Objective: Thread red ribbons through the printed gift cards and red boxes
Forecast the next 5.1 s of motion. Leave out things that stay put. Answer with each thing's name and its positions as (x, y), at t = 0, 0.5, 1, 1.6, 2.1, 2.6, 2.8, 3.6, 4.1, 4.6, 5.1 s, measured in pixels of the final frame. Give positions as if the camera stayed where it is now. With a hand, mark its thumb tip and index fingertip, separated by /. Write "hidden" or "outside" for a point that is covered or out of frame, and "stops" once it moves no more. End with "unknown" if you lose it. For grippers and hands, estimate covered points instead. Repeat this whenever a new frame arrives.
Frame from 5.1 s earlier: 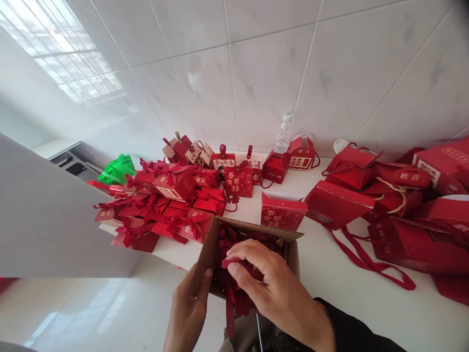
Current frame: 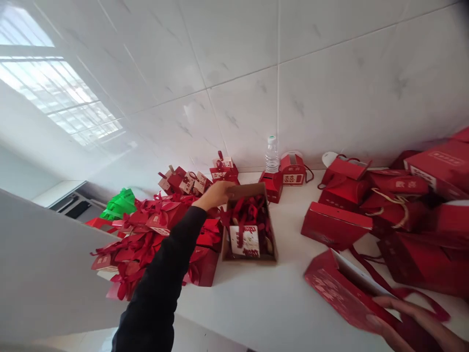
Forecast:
open brown cardboard box of ribbons: (249, 227) (245, 213) stops
red gift box with gold floral print: hidden (349, 288) (361, 298) (354, 301) (346, 290) (351, 293) (354, 290) (360, 290) (365, 291) (354, 305) (352, 302)
dark red ribbon strap: hidden (401, 329) outside (430, 336) outside (420, 337) (411, 330) (421, 350) outside outside (441, 331)
left hand: (234, 193)/(233, 193) (325, 286)/(334, 244) (341, 301)/(357, 295) (336, 307)/(360, 300) (332, 299)/(345, 298) (344, 306)/(350, 296) (359, 322)/(373, 312) (372, 334)/(395, 334) (376, 336)/(400, 349) (352, 320)/(338, 286) (347, 317)/(342, 289)

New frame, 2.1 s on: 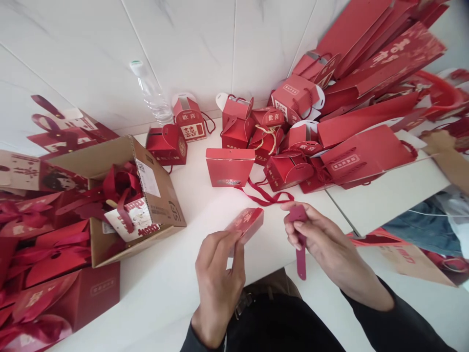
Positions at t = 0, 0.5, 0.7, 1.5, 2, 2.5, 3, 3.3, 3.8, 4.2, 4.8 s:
red gift box with gold floral print: (245, 227) (247, 228) (247, 228) (251, 224) (254, 223) (249, 238) (248, 236) stops
dark red ribbon strap: (299, 233) (285, 235) (281, 234) (286, 244) (285, 247) (297, 237) (294, 224) (290, 226) (277, 227) (270, 226) (269, 221)
left hand: (237, 241)/(244, 236) (244, 242)/(246, 232) (252, 252)/(259, 240) (261, 254)/(273, 246) (263, 255)/(276, 256) (250, 249)/(236, 231) (247, 250)/(240, 232) (242, 251)/(241, 232) (243, 254)/(246, 235) (244, 251)/(248, 241) (245, 251)/(250, 236)
right hand: (292, 219)/(280, 210) (277, 234)/(268, 236) (276, 240)/(263, 229) (276, 246)/(267, 241) (278, 250)/(270, 244) (286, 239)/(280, 238) (276, 224)/(272, 222) (278, 227)/(274, 225) (264, 228)/(256, 226) (257, 228)/(248, 229) (261, 220)/(256, 222)

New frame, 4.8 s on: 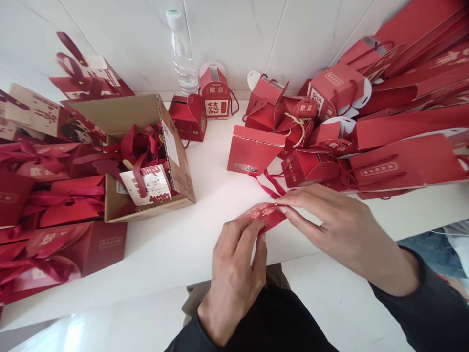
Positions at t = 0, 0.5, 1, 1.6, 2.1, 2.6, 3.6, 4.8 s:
red gift box with gold floral print: (262, 218) (266, 217) (257, 222) (257, 219) (261, 221) (265, 230) (268, 230) (266, 225)
dark red ribbon strap: (292, 209) (290, 205) hidden hidden (285, 210) (287, 212) (291, 216) (308, 210)
left hand: (258, 235)/(267, 221) (264, 228)/(272, 221) (264, 231)/(258, 229) (264, 230)/(266, 223) (263, 234)/(267, 212) (259, 212)/(262, 221) (256, 218)/(264, 224) (264, 241)/(259, 225)
right hand: (284, 207)/(276, 208) (282, 206)/(275, 208) (285, 215)/(264, 220) (293, 216)/(262, 222) (269, 208)/(265, 214) (269, 208)/(261, 211) (270, 210)/(266, 215) (287, 207)/(281, 208)

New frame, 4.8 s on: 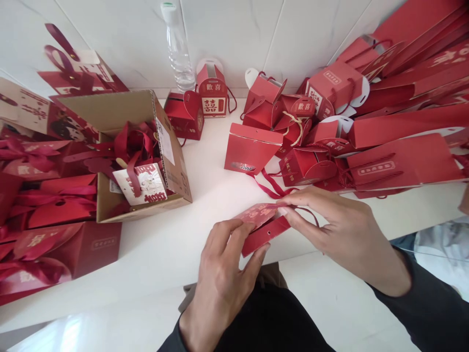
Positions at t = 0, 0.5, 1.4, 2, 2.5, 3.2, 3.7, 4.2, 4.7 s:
red gift box with gold floral print: (262, 225) (258, 226) (260, 226) (252, 227) (251, 229) (266, 230) (261, 234) (263, 243) (264, 246)
dark red ribbon strap: (304, 210) (307, 208) (298, 221) hidden hidden (295, 236) (274, 209) (272, 210) (274, 213)
left hand: (260, 242)/(255, 225) (253, 240)/(259, 227) (260, 243)/(263, 229) (261, 246)/(260, 247) (260, 246)/(262, 232) (255, 236)/(263, 229) (252, 222)/(257, 222) (253, 223)/(259, 225) (250, 228)/(261, 228)
right hand: (283, 207)/(277, 208) (290, 208)/(286, 208) (279, 222)/(271, 222) (279, 225)/(265, 233) (296, 235)/(277, 247) (299, 243)/(296, 238) (274, 226)/(276, 229) (268, 221)/(277, 231) (269, 223)/(274, 232)

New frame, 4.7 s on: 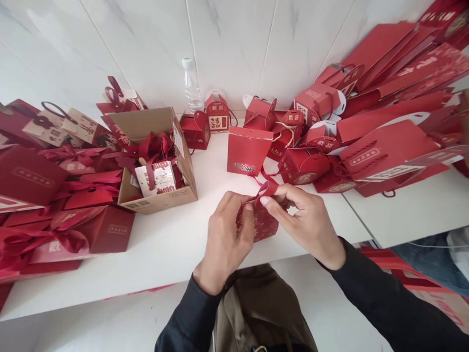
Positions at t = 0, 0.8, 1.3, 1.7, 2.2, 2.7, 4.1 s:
dark red ribbon strap: (267, 189) (264, 188) (264, 190) (266, 192) (265, 198) (263, 194) (263, 194)
right hand: (263, 197)/(269, 207) (262, 196)/(270, 200) (264, 193)/(263, 186) (256, 193)/(262, 202) (263, 205)/(265, 200) (261, 201)/(266, 199) (264, 201)/(260, 197)

